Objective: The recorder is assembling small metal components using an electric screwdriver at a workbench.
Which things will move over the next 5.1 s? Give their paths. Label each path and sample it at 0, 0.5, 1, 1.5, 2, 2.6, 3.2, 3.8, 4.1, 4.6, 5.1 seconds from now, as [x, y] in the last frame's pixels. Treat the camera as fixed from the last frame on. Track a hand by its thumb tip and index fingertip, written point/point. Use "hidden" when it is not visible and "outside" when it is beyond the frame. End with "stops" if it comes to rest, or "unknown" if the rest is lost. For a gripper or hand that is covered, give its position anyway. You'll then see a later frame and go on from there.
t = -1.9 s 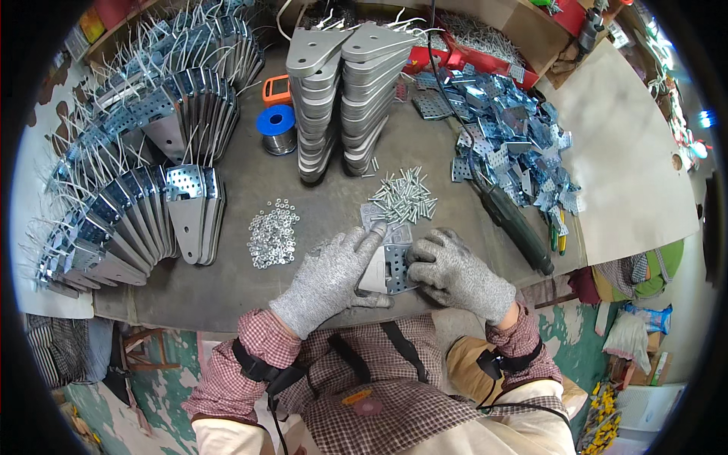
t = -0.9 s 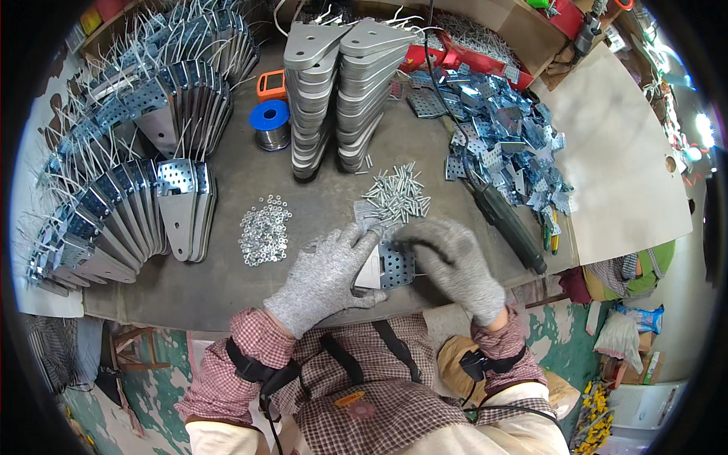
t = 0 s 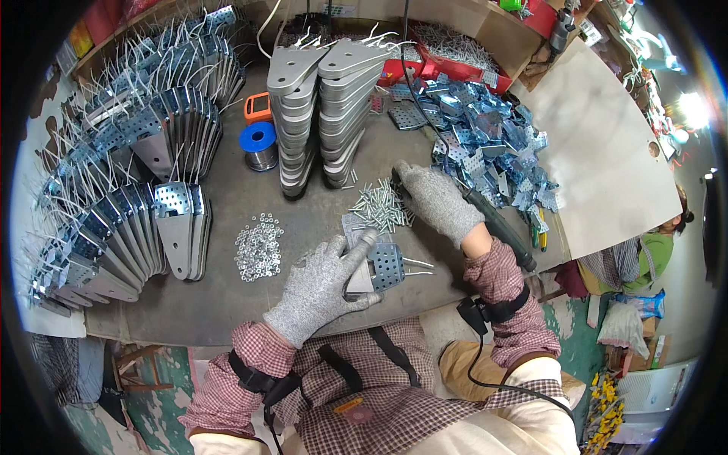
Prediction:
grey triangular plate with wires: [359, 279] [360, 278] [352, 281] [434, 259] [436, 268] [359, 303] [348, 292] [351, 290] [348, 297] [347, 295] [351, 302]
blue perforated metal bracket: [386, 265] [386, 257] [373, 258] [437, 237] [439, 246] [353, 259] [345, 259] [348, 263] [341, 269] stops
blue perforated metal bracket: [407, 116] [407, 116] [407, 116] [384, 188] [352, 287] [339, 272] [337, 259] [341, 263] [335, 269] stops
dark green electric screwdriver: [498, 227] [498, 227] [498, 227] [498, 227] [498, 227] [498, 227] [498, 227] [502, 219] [441, 241] stops
left hand: [376, 301]/[369, 234] [375, 301]/[378, 237] [373, 301]/[350, 235] [396, 123]/[399, 119] [327, 296]/[332, 278] [330, 281]/[313, 259] [356, 322]/[330, 274] [372, 323]/[337, 268] [361, 332]/[333, 275] [360, 330]/[334, 271] [286, 267]/[281, 223]
right hand: [406, 194]/[404, 176] [384, 290]/[381, 280] [388, 314]/[383, 282] [430, 272]/[449, 244] [427, 284]/[437, 253] [365, 310]/[352, 260] [378, 304]/[376, 255] [535, 216]/[506, 190] [478, 223]/[461, 215] [478, 221]/[461, 210] [475, 219]/[457, 205]

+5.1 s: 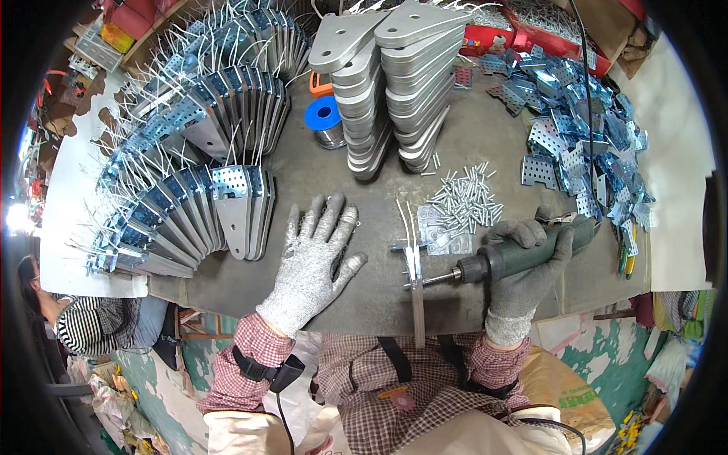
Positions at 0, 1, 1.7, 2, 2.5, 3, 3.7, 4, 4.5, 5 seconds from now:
grey triangular plate with wires: [416, 301] [421, 311] [416, 311] [416, 310] [408, 307] [402, 252] [381, 254] [381, 254] [404, 244] [408, 243]
blue perforated metal bracket: [416, 263] [419, 273] [413, 269] [411, 269] [399, 267] [425, 291] [377, 300] [377, 300] [420, 288] [423, 288]
blue perforated metal bracket: [408, 263] [413, 273] [408, 269] [404, 267] [386, 268] [417, 288] stops
dark green electric screwdriver: [527, 251] [523, 254] [519, 259] [522, 258] [532, 260] [533, 255] [524, 271] [519, 263] [526, 251] [523, 250]
left hand: [355, 254]/[352, 208] [412, 307]/[408, 291] [408, 311]/[406, 291] [410, 299]/[404, 282] [392, 307]/[380, 282] [391, 319]/[411, 308] [347, 227]/[343, 216] [350, 282]/[345, 276] [401, 280]/[396, 275] [412, 283]/[403, 278]
right hand: [569, 234]/[552, 213] [568, 231]/[550, 227] [571, 237]/[554, 236] [566, 235]/[547, 223] [555, 229]/[535, 213] [569, 229]/[549, 204] [550, 237]/[523, 198] [562, 237]/[535, 203] [573, 228]/[553, 208] [568, 225]/[550, 223]

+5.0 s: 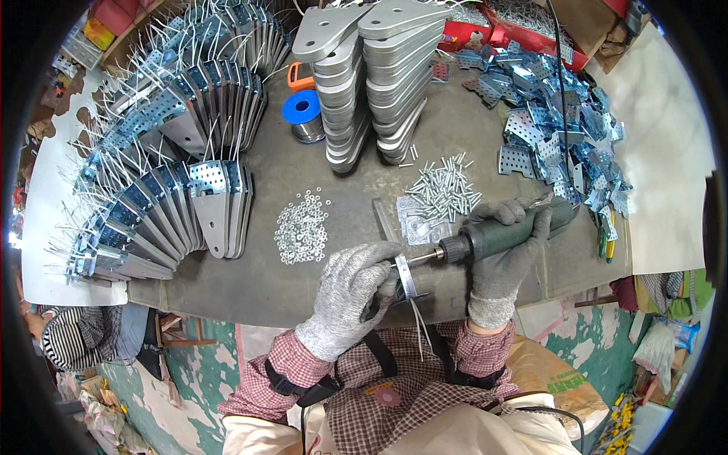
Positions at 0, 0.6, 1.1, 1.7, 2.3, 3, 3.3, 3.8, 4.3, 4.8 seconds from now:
grey triangular plate with wires: [389, 233] [388, 231] [392, 234] [320, 240] [223, 206] [204, 216] stops
blue perforated metal bracket: [407, 276] [406, 276] [410, 282] [339, 218] [207, 172] [194, 179] stops
dark green electric screwdriver: [506, 233] [506, 233] [501, 238] [555, 222] [568, 233] stops
grey triangular plate with wires: [399, 18] [399, 18] [399, 18] [399, 18] [399, 18] [383, 19] [485, 107] [413, 271] [420, 268] [421, 268]
blue perforated metal bracket: hidden hidden hidden hidden hidden hidden [527, 139] [477, 243] [449, 265] [449, 262]
left hand: [395, 274]/[387, 268] [391, 275]/[393, 262] [390, 277]/[404, 259] [317, 274]/[298, 234] [245, 233]/[205, 217] [440, 27]/outside [476, 151]/[467, 29] [425, 310]/[421, 233] [437, 303]/[432, 230] [438, 304]/[426, 227]
right hand: [548, 212]/[529, 210] [550, 212]/[528, 207] [542, 217]/[520, 204] [574, 227]/[579, 199] [444, 188]/[437, 162] [491, 123]/[490, 115] [537, 145]/[534, 128] [498, 224]/[494, 195] [479, 204]/[476, 184] [488, 230]/[485, 212]

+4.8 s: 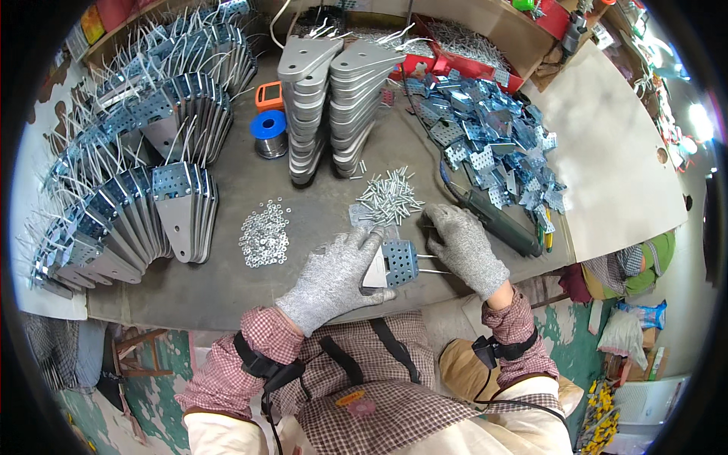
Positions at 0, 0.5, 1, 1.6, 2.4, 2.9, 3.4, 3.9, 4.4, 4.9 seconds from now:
dark green electric screwdriver: [500, 223] [500, 223] [500, 223] [500, 223] [500, 223] [500, 223] [500, 223] [500, 223] [545, 224] [456, 243]
grey triangular plate with wires: [374, 270] [376, 271] [376, 269] [375, 274] [458, 265] [412, 275] [375, 297] [364, 288] [367, 289] [358, 296]
blue perforated metal bracket: [399, 262] [398, 270] [401, 262] [401, 253] [464, 243] [411, 231] [371, 248] [361, 256] [363, 261] [350, 265]
left hand: [393, 300]/[376, 233] [397, 297]/[376, 234] [396, 297]/[377, 231] [392, 297]/[392, 234] [464, 158]/[466, 155] [372, 264]/[372, 224] [357, 272]/[361, 234] [369, 318]/[349, 265] [378, 320]/[351, 268] [366, 324]/[346, 270]
right hand: [432, 232]/[428, 217] [396, 247]/[391, 235] [421, 217]/[412, 202] [398, 294]/[388, 280] [449, 274]/[471, 251] [423, 271]/[415, 236] [382, 293]/[369, 254] [423, 266]/[431, 222] [570, 225]/[544, 201] [507, 223]/[491, 215]

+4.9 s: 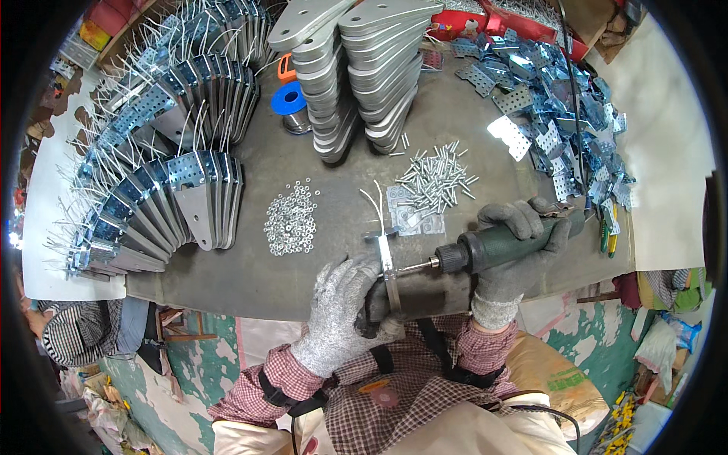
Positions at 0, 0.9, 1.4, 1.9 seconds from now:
left hand: [397, 321]/[379, 261] [391, 321]/[381, 258] [315, 196]/[313, 187] [387, 294]/[379, 282]
right hand: [570, 223]/[554, 212] [561, 219]/[543, 207] [555, 212]/[536, 197] [558, 212]/[538, 205]

